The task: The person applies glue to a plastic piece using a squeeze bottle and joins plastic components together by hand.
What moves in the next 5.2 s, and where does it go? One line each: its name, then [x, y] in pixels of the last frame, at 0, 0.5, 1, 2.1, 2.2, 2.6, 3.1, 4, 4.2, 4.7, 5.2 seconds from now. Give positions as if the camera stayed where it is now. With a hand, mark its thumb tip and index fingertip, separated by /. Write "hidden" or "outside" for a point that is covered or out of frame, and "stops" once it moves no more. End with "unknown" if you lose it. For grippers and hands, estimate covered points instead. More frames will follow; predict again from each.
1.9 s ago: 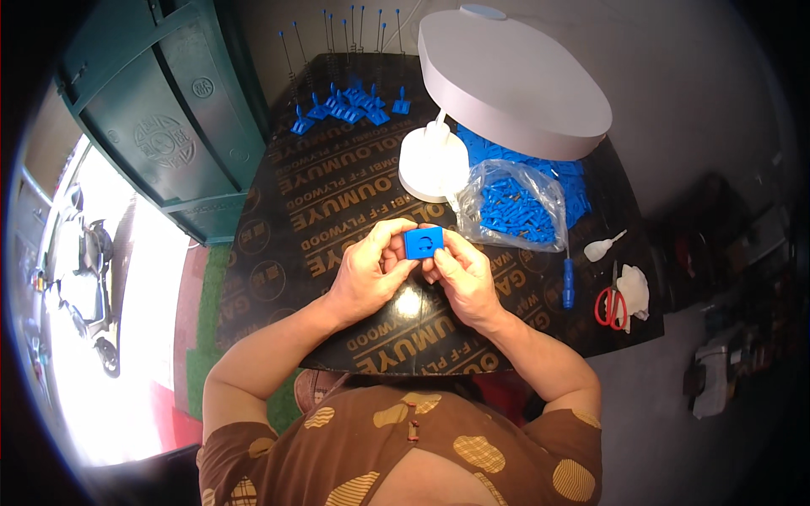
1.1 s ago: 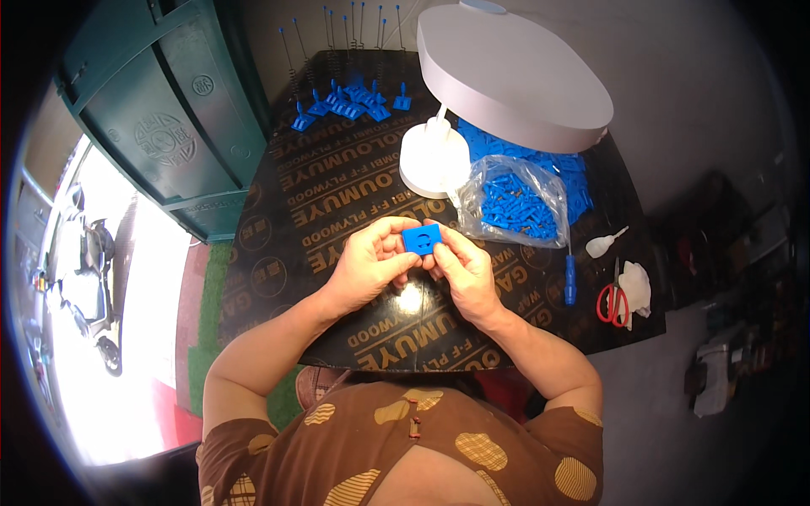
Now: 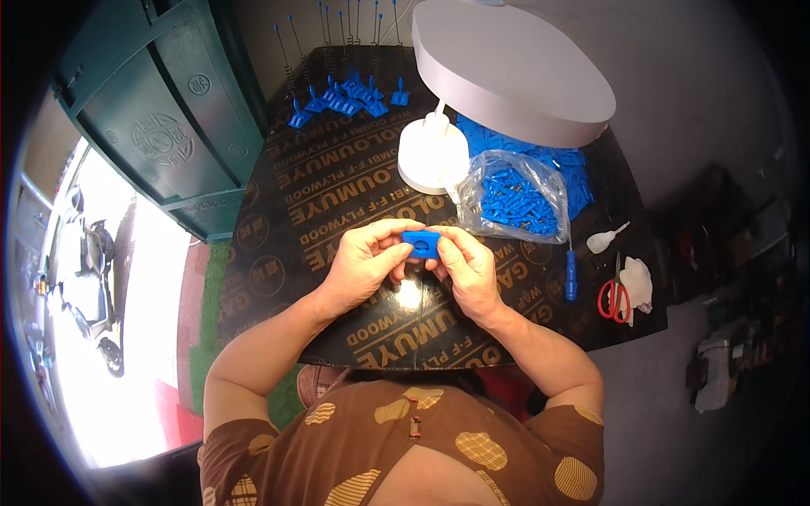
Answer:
left hand: [409, 247]/[421, 226] [400, 236]/[416, 226] [395, 231]/[416, 225] [409, 245]/[417, 230] [409, 246]/[418, 230] [404, 238]/[420, 240] [405, 241]/[420, 241] [410, 251]/[404, 252] [410, 253]/[404, 253] [410, 253]/[403, 255] [397, 229]/[401, 243]
right hand: [440, 241]/[424, 235] [438, 238]/[424, 233] [446, 234]/[425, 231] [442, 240]/[422, 232] [439, 242]/[420, 230] [444, 243]/[423, 226] [437, 246]/[420, 232] [436, 249]/[430, 247] [434, 251]/[429, 250] [433, 250]/[427, 255] [436, 238]/[426, 246]

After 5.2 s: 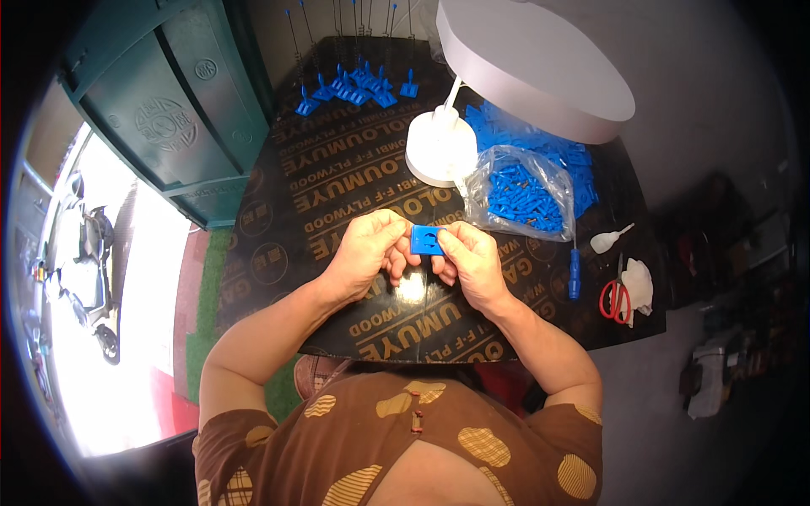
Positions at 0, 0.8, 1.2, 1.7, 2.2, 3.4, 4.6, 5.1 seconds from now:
blue square plastic piece: [427, 240] [429, 249] [429, 253] [430, 258] [429, 242] [427, 238] [423, 228] [423, 228]
left hand: [404, 220]/[407, 235] [419, 245]/[416, 245] [418, 244]/[415, 251] [420, 246]/[416, 256] [418, 241]/[422, 234] [416, 242]/[421, 230] [402, 219]/[414, 209] [404, 218]/[412, 209]
right hand: [443, 231]/[432, 238] [442, 234]/[438, 250] [439, 237]/[435, 251] [439, 239]/[438, 258] [445, 232]/[433, 244] [445, 231]/[431, 233] [430, 246]/[435, 217] [424, 248]/[440, 206]

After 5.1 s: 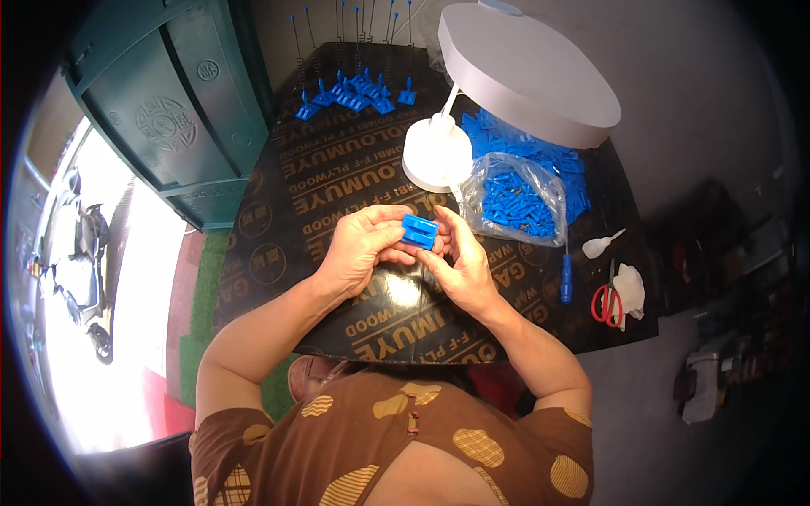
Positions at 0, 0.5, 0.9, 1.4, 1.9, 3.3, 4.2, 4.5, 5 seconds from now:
blue square plastic piece: [419, 231] [422, 233] [421, 234] [420, 236] [427, 243] [427, 249] [417, 231] [420, 235] [420, 239]
left hand: [401, 222]/[408, 214] [406, 230]/[413, 212] [405, 229]/[412, 213] [404, 226]/[411, 216] [412, 238]/[420, 233] [414, 246]/[415, 245] [401, 229]/[400, 227] [404, 230]/[404, 229] [404, 231]/[406, 232]
right hand: [420, 251]/[436, 211] [443, 233]/[436, 232] [438, 236]/[436, 225] [442, 232]/[435, 232] [446, 234]/[440, 244] [442, 235]/[439, 248] [440, 235]/[438, 219] [441, 234]/[436, 221] [445, 230]/[430, 231]

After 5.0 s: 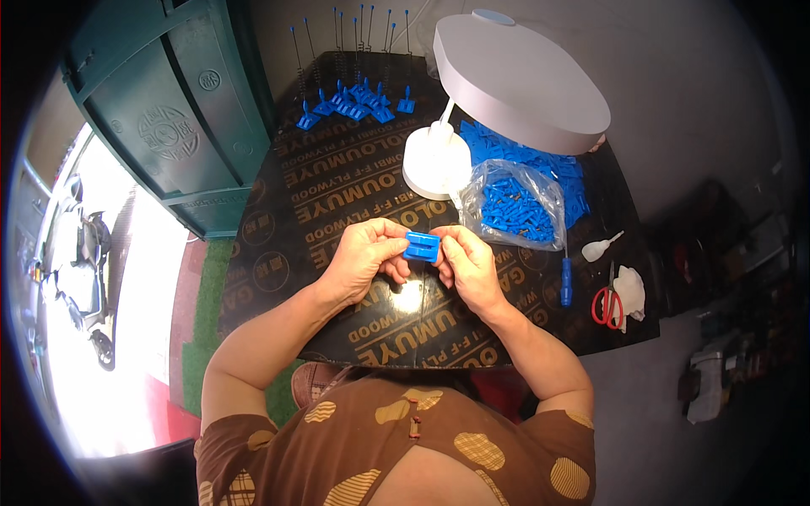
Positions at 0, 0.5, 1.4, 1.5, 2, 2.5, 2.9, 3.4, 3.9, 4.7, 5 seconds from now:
blue square plastic piece: [421, 247] [422, 252] [423, 249] [421, 249] [425, 247] [414, 243] [407, 249] [411, 253] [415, 262] [405, 258] [405, 256]
left hand: [405, 239]/[408, 239] [408, 239]/[412, 242] [410, 236]/[416, 243] [408, 235]/[415, 243] [411, 234]/[418, 241] [401, 228]/[405, 235] [396, 232]/[398, 239] [398, 240]/[392, 244] [401, 246]/[396, 239] [381, 232]/[376, 224] [377, 223]/[374, 209]
right hand: [445, 237]/[431, 238] [444, 239]/[436, 257] [443, 240]/[436, 260] [441, 242]/[434, 262] [443, 240]/[437, 259] [445, 238]/[430, 242] [451, 233]/[439, 227] [432, 151]/[419, 160] [421, 84]/[411, 84] [407, 232]/[410, 213] [382, 266]/[393, 239]

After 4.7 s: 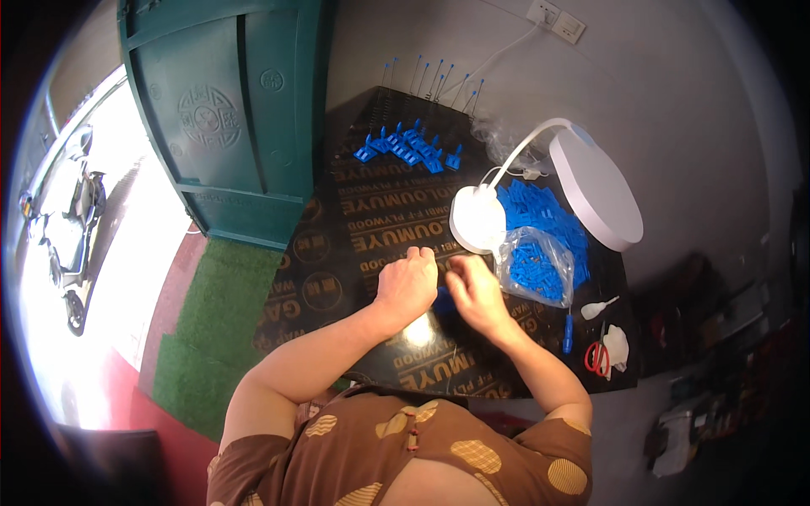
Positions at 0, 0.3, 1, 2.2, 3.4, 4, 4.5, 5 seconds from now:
blue square plastic piece: [442, 299] [442, 296] [442, 291] [460, 287] [460, 288] [461, 280] [464, 282] [465, 288]
left hand: [424, 272]/[420, 264] [422, 263]/[420, 251] [444, 259]/[441, 255] [452, 277]/[451, 295] [451, 282]/[456, 284] [448, 274]/[458, 273] [449, 278]/[459, 274] [453, 284]/[459, 285]
right hand: [449, 277]/[453, 260] [421, 303]/[436, 280] [443, 302]/[450, 281] [454, 300]/[471, 285] [477, 283]/[470, 293] [472, 289]/[469, 288] [476, 287]/[471, 287] [481, 285]/[473, 291]

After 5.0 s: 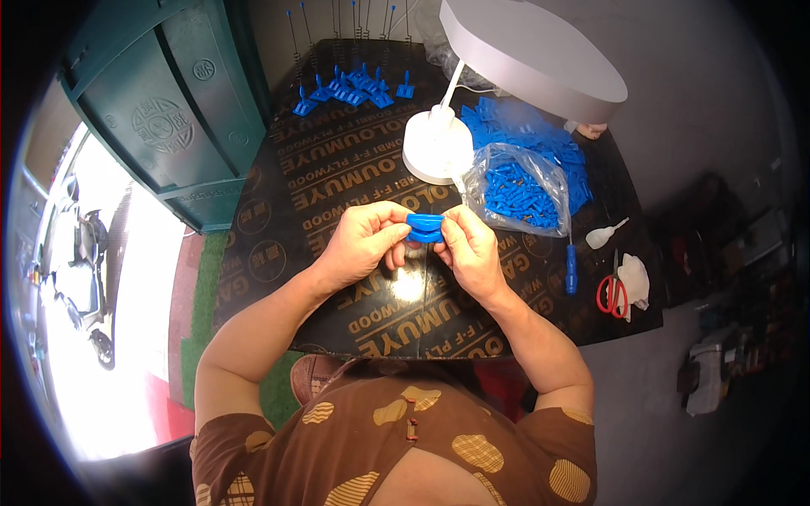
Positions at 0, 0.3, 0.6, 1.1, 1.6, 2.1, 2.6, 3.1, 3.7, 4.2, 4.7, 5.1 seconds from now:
left hand: [407, 226]/[418, 225] [408, 228]/[416, 228] [407, 227]/[413, 228] [405, 228]/[412, 224] [406, 228]/[408, 219] [412, 245]/[418, 214] [402, 220]/[417, 228] [406, 227]/[416, 223] [415, 234]/[417, 218] [406, 225]/[412, 224] [406, 231]/[408, 235] [411, 234]/[415, 232]

